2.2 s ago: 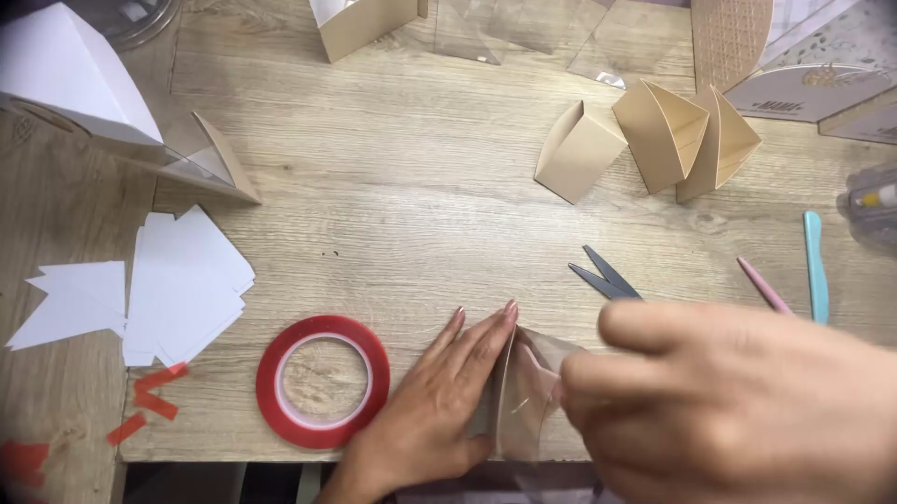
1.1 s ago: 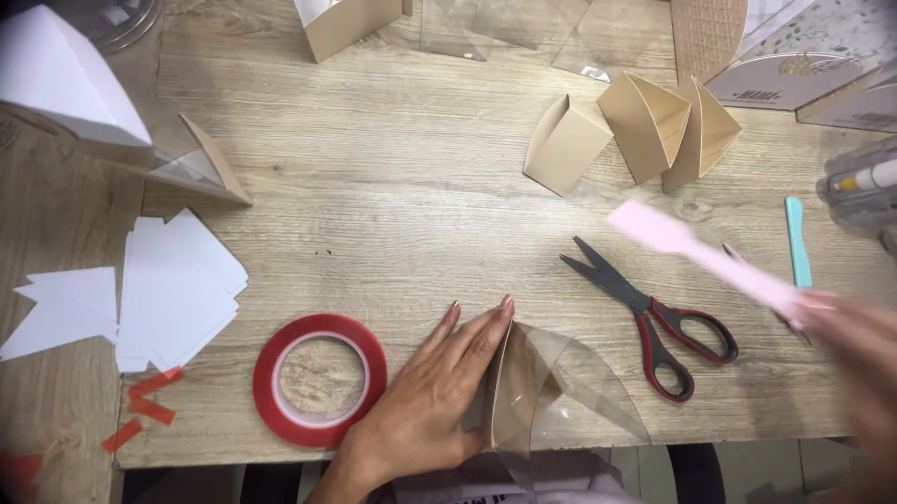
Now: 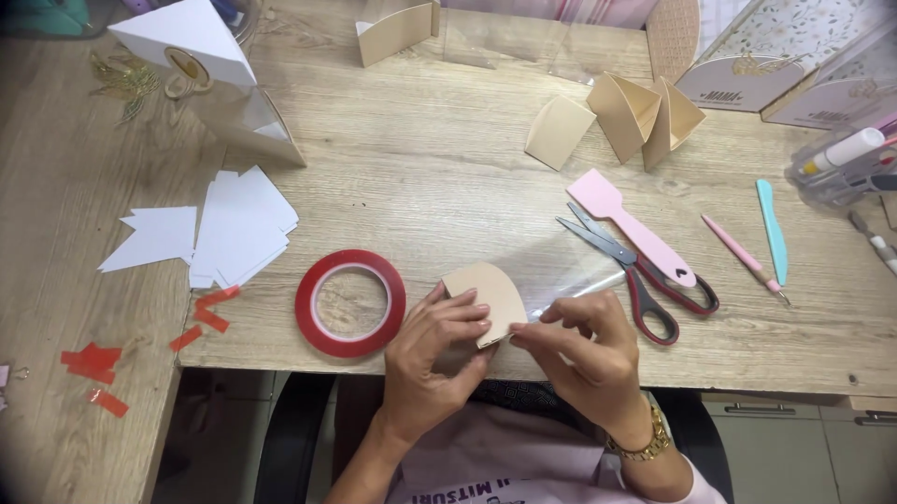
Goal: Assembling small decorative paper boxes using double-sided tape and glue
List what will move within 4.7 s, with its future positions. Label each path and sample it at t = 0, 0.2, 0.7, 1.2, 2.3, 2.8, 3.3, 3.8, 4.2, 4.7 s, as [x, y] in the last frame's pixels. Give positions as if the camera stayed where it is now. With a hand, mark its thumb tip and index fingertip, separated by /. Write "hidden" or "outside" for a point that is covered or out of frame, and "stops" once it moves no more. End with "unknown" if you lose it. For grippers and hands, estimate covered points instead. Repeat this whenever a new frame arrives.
clear plastic box with kraft paper base: [521, 284] [520, 285] [513, 286] [505, 288] [450, 276] [432, 297] [433, 307] [433, 306] [432, 310] [441, 296]
left hand: [494, 348]/[487, 329] [495, 347]/[490, 337] [487, 354]/[485, 338] [507, 384]/[464, 275] [512, 344]/[458, 264] [508, 347]/[464, 272] [509, 348]/[459, 277] stops
right hand: [521, 331]/[516, 326] [516, 338]/[502, 336] [507, 346]/[496, 344] [523, 357]/[510, 359] [552, 347]/[547, 323] [543, 341]/[543, 327] [545, 341]/[547, 337] [539, 335]/[542, 325] [540, 332]/[542, 319] [551, 322]/[543, 318]

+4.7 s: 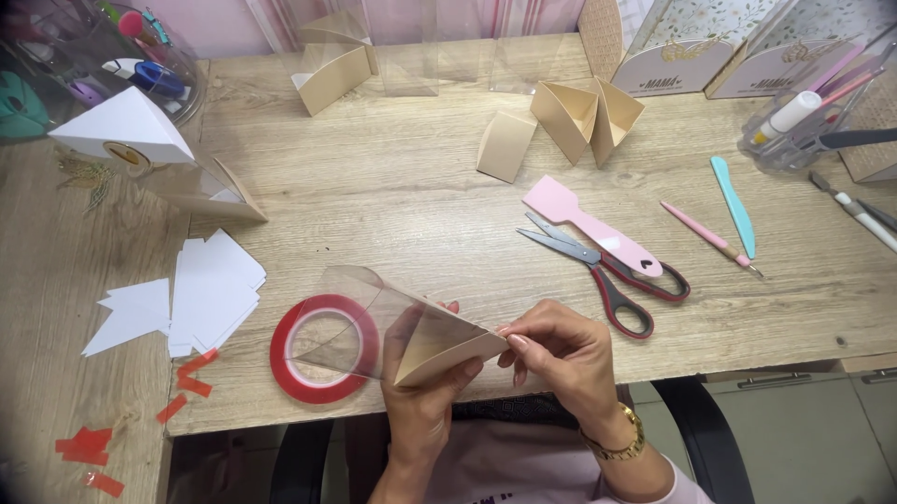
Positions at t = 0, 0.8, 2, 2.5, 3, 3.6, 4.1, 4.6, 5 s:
clear plastic box with kraft paper base: [401, 329] [418, 312] [484, 298] [459, 287] [455, 285] [461, 292] [478, 291] stops
left hand: [478, 365]/[420, 308] [474, 357]/[422, 296] [449, 345]/[425, 316] [454, 367]/[445, 370] [450, 365]/[443, 371] [472, 367]/[429, 324] [479, 358]/[461, 314] [481, 363]/[467, 324] [477, 365]/[469, 328]
right hand: [510, 338]/[502, 335] [522, 333]/[508, 324] [485, 360]/[477, 358] [459, 346]/[448, 355] [459, 345]/[452, 353] [490, 354]/[475, 354] [753, 147]/[787, 129] [749, 127]/[785, 118] [494, 368]/[478, 364]

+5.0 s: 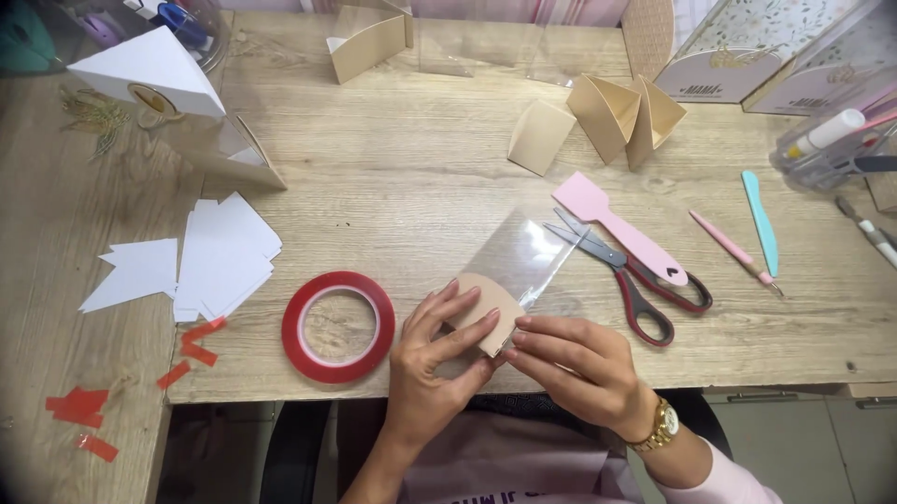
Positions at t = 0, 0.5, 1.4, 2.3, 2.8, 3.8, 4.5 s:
clear plastic box with kraft paper base: [510, 281] [507, 279] [505, 279] [510, 278] [506, 272] [498, 266] [500, 267]
pink embossing stylus: [734, 251] [734, 251] [734, 251] [734, 251] [728, 231] [594, 340] [602, 341]
left hand: [498, 354]/[497, 316] [493, 354]/[494, 320] [493, 358]/[494, 323] [503, 353]/[493, 322] [503, 347]/[494, 346] [494, 342]/[489, 336] [496, 342]/[490, 335]
right hand: [524, 359]/[507, 354] [515, 353]/[500, 351] [504, 354]/[498, 350] [629, 275]/[621, 266] [741, 251]/[755, 249] [523, 348]/[539, 335] [526, 336]/[521, 335]

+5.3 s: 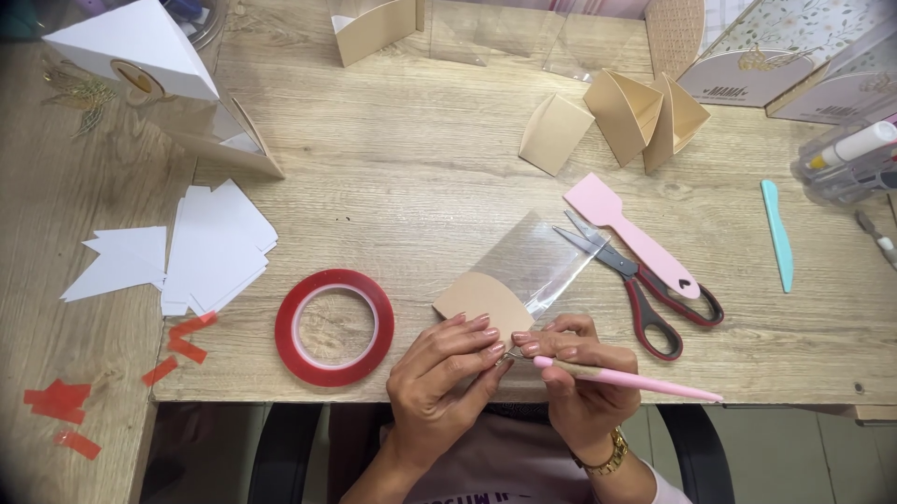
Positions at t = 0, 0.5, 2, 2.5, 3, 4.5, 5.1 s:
clear plastic box with kraft paper base: [514, 279] [514, 279] [512, 278] [513, 278] [513, 282] [527, 297] [514, 297]
pink embossing stylus: [622, 379] [623, 381] [615, 412] [732, 381] [722, 254] [728, 267] [728, 267]
white glue bottle with yellow tip: [856, 144] [856, 144] [856, 144] [856, 144] [856, 144] [592, 420] [571, 402]
left hand: [506, 361]/[501, 356] [508, 360]/[501, 358] [507, 360]/[503, 357] [507, 358]/[501, 357] [508, 359]/[498, 353] [512, 362]/[519, 311] [514, 353]/[518, 317]
right hand: [554, 370]/[572, 361] [555, 374]/[576, 361] [537, 375]/[552, 386] [687, 367]/[676, 362] [726, 280]/[737, 255] [601, 433]/[612, 394] [576, 408]/[592, 386]

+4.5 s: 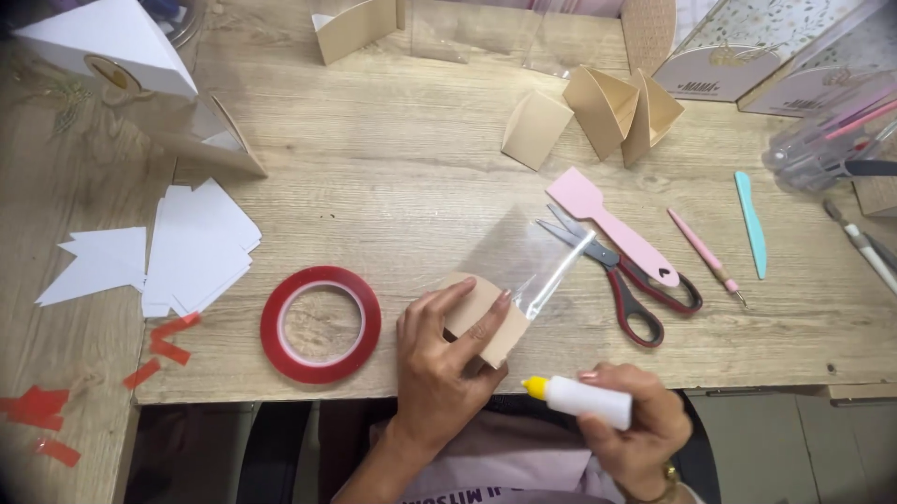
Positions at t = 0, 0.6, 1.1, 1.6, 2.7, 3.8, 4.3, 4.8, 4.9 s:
white glue bottle with yellow tip: [580, 400] [555, 383] [549, 392] [548, 392] [560, 377] [785, 191] [871, 145] [867, 128] [857, 132]
left hand: [501, 351]/[506, 298] [502, 340]/[506, 304] [499, 342]/[504, 304] [499, 341]/[503, 303] [501, 339]/[503, 304] [503, 348]/[505, 299] [508, 345]/[504, 298] [500, 354]/[488, 344] [502, 355]/[492, 349]
right hand: [589, 415]/[599, 378] [564, 393]/[579, 371] [557, 398]/[574, 379] [556, 398]/[571, 382] [562, 390]/[580, 370] [769, 205]/[806, 198] [871, 133]/outside [853, 123]/[871, 122] [840, 131]/[860, 121]

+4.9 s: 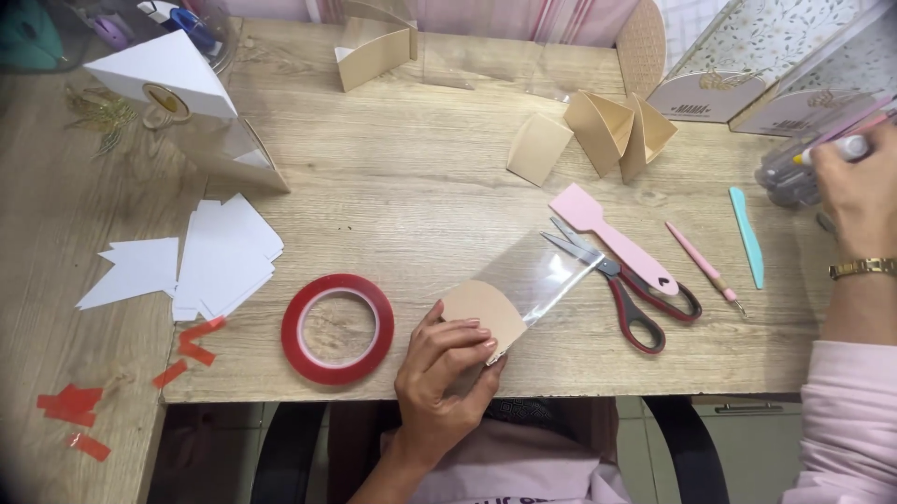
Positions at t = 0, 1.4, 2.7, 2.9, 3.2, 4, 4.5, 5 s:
white glue bottle with yellow tip: [837, 150] [798, 149] stops
left hand: [502, 359]/[493, 352] [491, 363]/[485, 362] [484, 391]/[439, 363] [446, 428]/[423, 422] [394, 425]/[396, 436] [494, 466]/[488, 468] [492, 378]/[426, 300] [497, 361]/[481, 282]
right hand: [823, 149]/[841, 140] [510, 352]/[494, 349] [549, 407]/[563, 404] [574, 427]/[569, 438] [569, 399]/[577, 421] [440, 497]/[439, 481] [526, 461]/[527, 452] [530, 355]/[534, 348]

